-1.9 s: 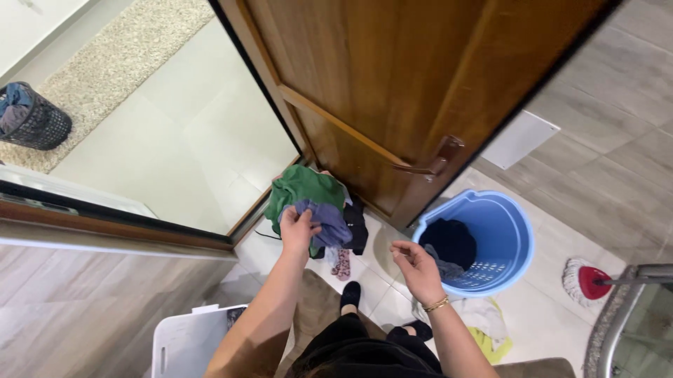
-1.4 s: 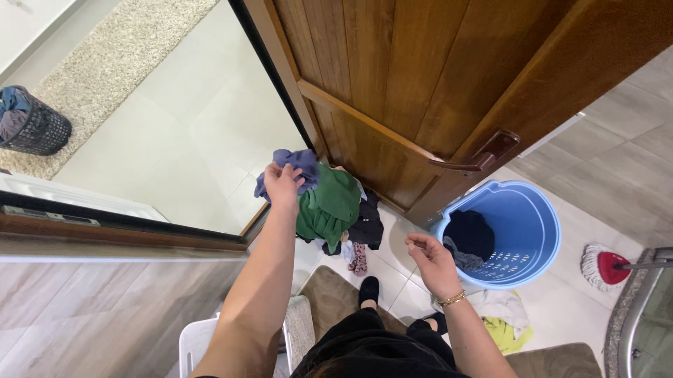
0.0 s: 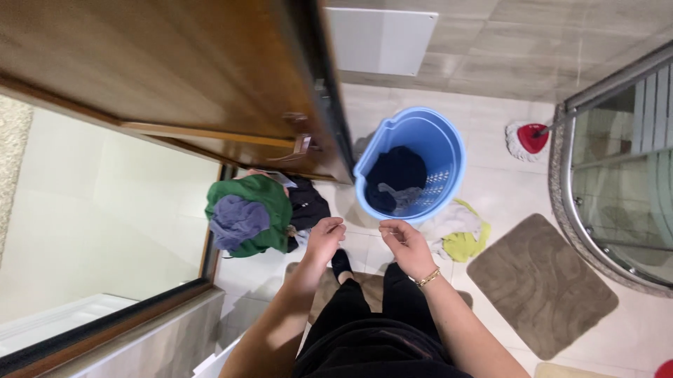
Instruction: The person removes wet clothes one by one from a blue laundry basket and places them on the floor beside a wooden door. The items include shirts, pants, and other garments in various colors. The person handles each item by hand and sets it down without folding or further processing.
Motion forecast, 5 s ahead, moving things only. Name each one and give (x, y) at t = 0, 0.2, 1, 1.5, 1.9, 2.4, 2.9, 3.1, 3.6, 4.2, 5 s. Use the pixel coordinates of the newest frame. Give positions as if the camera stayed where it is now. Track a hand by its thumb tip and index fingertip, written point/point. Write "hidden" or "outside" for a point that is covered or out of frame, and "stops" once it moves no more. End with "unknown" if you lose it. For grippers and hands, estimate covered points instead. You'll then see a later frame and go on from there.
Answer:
small dark navy cloth: (377, 197) (377, 197) (377, 197) (377, 197) (377, 197) (376, 201) (388, 206) (394, 200) (393, 203) (347, 223) (237, 231)
left hand: (344, 226)/(341, 223) (365, 228)/(361, 223) (401, 223)/(396, 219) (382, 219)/(378, 215) (375, 217)/(374, 214) (381, 218)/(376, 216) (386, 214)/(387, 217) (389, 211)/(388, 214) (381, 210)/(385, 209) (335, 227)/(338, 223) (239, 242)/(231, 233)
right hand: (386, 234)/(381, 225) (405, 239)/(400, 229) (435, 229)/(432, 225) (418, 217)/(413, 213) (408, 215)/(403, 212) (409, 215)/(405, 211) (414, 216)/(410, 211) (419, 214)/(415, 208) (421, 219)/(416, 210) (395, 220)/(389, 211) (310, 229)/(306, 221)

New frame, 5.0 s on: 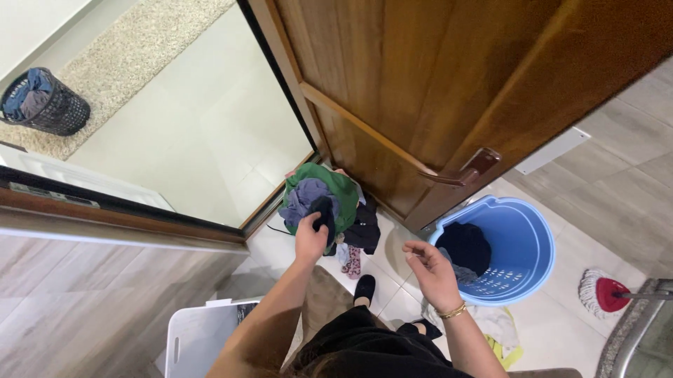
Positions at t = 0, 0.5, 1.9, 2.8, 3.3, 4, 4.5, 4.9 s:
small dark navy cloth: (323, 214) (296, 184) (308, 204) stops
left hand: (323, 226)/(319, 213) (300, 199)/(293, 188) (447, 284)/(446, 274) (470, 282)/(468, 276) (461, 264)/(451, 254) (462, 258)/(452, 242) (466, 256)/(458, 249) (476, 255)/(466, 248)
right hand: (409, 256)/(406, 246) (400, 250)/(400, 236) (501, 331)/(499, 317) (514, 313)/(512, 305) (498, 294)/(493, 289) (488, 290)/(485, 284) (490, 291)/(486, 284) (500, 293)/(496, 286)

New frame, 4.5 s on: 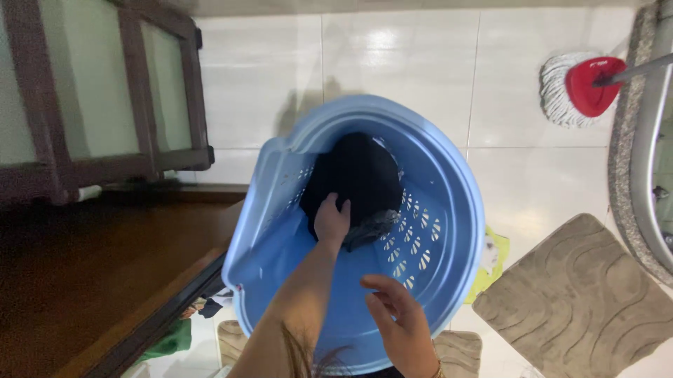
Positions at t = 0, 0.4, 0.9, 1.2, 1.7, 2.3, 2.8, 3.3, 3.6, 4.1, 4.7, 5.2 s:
black garment: (353, 182) (352, 189) (345, 208) (328, 247) outside outside outside outside outside outside (82, 318) (82, 318)
left hand: (348, 201)/(336, 193) (345, 208)/(333, 200) (319, 239)/(302, 221) (283, 290)/(294, 278) outside outside outside outside outside outside outside outside
right hand: (372, 296)/(364, 280) (376, 314)/(369, 293) outside/(368, 352) outside outside outside outside outside outside outside outside outside

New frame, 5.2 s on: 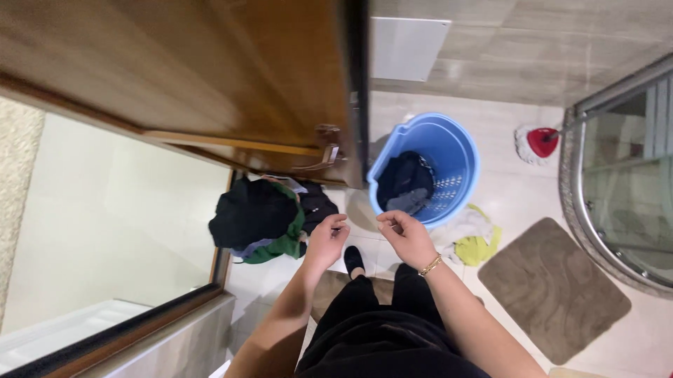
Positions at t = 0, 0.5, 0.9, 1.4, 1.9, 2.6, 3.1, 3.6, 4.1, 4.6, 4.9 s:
black bra: (401, 175) (401, 175) (401, 175) (401, 175) (401, 175) (399, 187) (397, 189) (402, 189) (400, 190) (382, 196) (360, 211)
left hand: (347, 228)/(345, 218) (412, 222)/(405, 216) (434, 214)/(428, 210) (420, 199)/(416, 197) (407, 193)/(397, 188) (406, 188)/(390, 181) (405, 192)/(399, 187) (407, 193)/(399, 187) (408, 197)/(401, 189) (390, 205)/(386, 204) (364, 223)/(360, 222)
right hand: (382, 228)/(379, 221) (447, 233)/(443, 226) (470, 228)/(465, 220) (453, 209)/(449, 207) (437, 196)/(433, 195) (431, 206)/(427, 204) (432, 206)/(429, 202) (439, 203)/(436, 202) (449, 211)/(445, 208) (442, 204)/(435, 201) (415, 208)/(410, 204)

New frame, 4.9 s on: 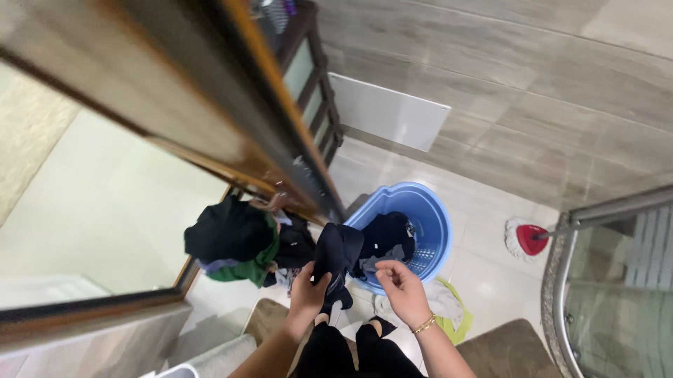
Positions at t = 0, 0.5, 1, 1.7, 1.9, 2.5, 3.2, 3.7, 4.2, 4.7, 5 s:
black bra: (336, 257) (279, 263) (222, 296) (184, 295) (233, 304) stops
left hand: (327, 274)/(325, 272) (256, 279)/(252, 278) (195, 306)/(189, 309) (150, 306)/(139, 310) (176, 303)/(172, 301) (273, 272)/(275, 266) (357, 285)/(357, 279) (376, 265)/(375, 261) (376, 252)/(370, 247) (373, 247)/(363, 238) (372, 249)/(362, 238)
right hand: (379, 274)/(376, 268) (316, 268)/(313, 259) (275, 271)/(274, 263) (262, 274)/(263, 266) (267, 274)/(268, 266) (326, 277)/(325, 268) (405, 312)/(403, 303) (412, 297)/(411, 288) (401, 277)/(398, 275) stops

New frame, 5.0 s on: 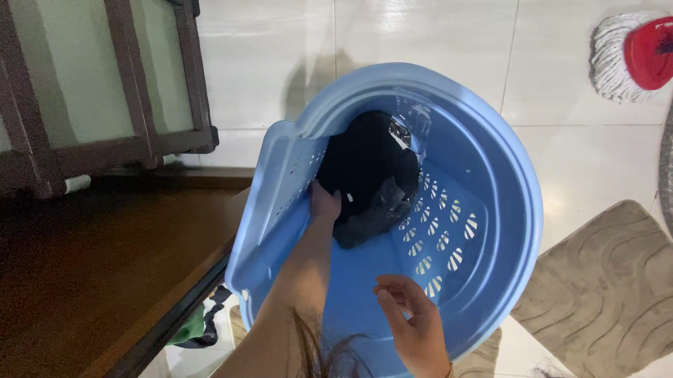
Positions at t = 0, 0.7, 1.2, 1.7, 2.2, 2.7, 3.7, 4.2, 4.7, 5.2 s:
long black garment with white tag: (363, 166) (362, 168) (359, 167) (357, 182) (351, 235) outside outside outside outside outside
left hand: (337, 191)/(316, 179) (326, 199)/(329, 195) (334, 203)/(329, 194) (328, 203)/(324, 198) (317, 243)/(309, 234) (224, 375)/(221, 356) unknown
right hand: (383, 293)/(379, 281) (384, 291)/(379, 278) (379, 299)/(373, 287) (383, 328)/(376, 309) outside outside outside outside outside outside

